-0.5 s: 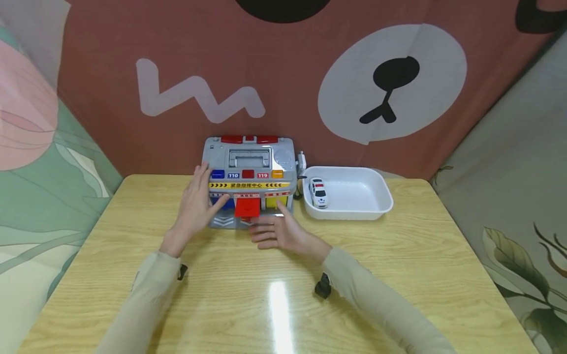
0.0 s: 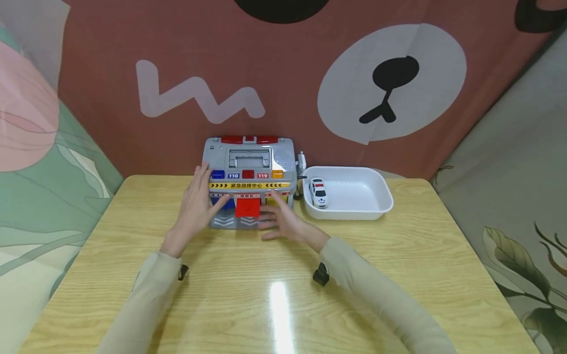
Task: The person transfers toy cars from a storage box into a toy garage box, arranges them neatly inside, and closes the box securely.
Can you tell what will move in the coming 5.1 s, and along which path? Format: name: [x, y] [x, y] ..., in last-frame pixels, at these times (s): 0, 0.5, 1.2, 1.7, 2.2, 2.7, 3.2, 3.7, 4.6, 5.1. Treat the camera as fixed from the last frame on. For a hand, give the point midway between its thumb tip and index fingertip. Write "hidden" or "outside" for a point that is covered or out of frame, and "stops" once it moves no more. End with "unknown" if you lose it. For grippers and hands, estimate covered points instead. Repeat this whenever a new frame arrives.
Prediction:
right hand: [267, 199] [262, 202] [266, 198] [265, 200] [269, 201] [274, 197] [270, 184] [261, 184] [242, 187] [248, 182]

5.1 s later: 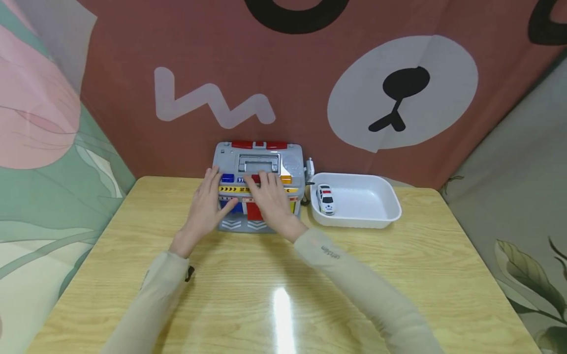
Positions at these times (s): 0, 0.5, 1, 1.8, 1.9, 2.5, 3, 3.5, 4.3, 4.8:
right hand: [256, 187] [257, 185] [258, 183] [255, 184] [254, 186] [276, 184] [275, 184] unknown

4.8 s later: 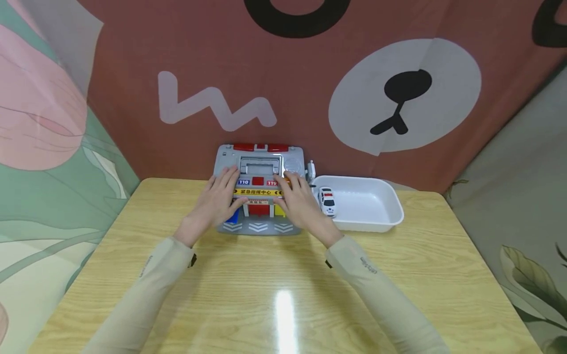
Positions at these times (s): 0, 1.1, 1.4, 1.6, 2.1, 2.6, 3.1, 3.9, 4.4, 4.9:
white toy police car: [328, 202] [328, 202] [328, 202] [328, 202] [328, 202] [328, 202] [327, 202] [329, 201] [333, 196] [335, 193]

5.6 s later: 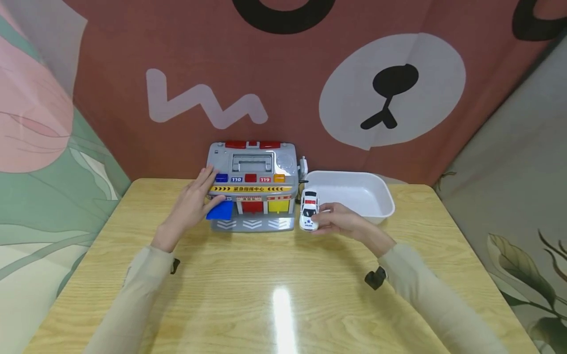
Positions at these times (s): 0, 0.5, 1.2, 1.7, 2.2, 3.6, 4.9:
white toy police car: [309, 210] [290, 230] [242, 232] [228, 232] [223, 229] [221, 223] hidden
right hand: [315, 218] [295, 237] [249, 241] [233, 239] [230, 232] [234, 229] [236, 209]

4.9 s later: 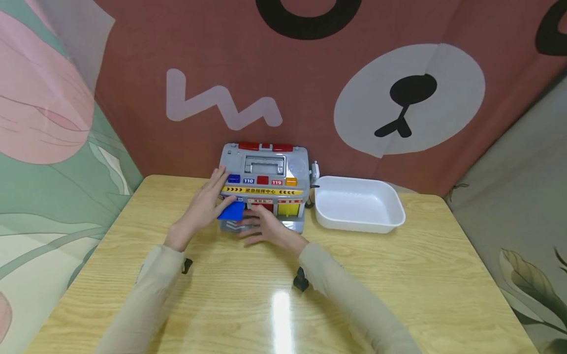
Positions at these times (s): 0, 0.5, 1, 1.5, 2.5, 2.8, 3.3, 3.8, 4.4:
left hand: [234, 184] [235, 184] [235, 184] [235, 184] [236, 182] [247, 188] stops
right hand: [246, 210] [248, 208] [258, 209] [272, 204] [282, 191] [283, 190] [287, 189] stops

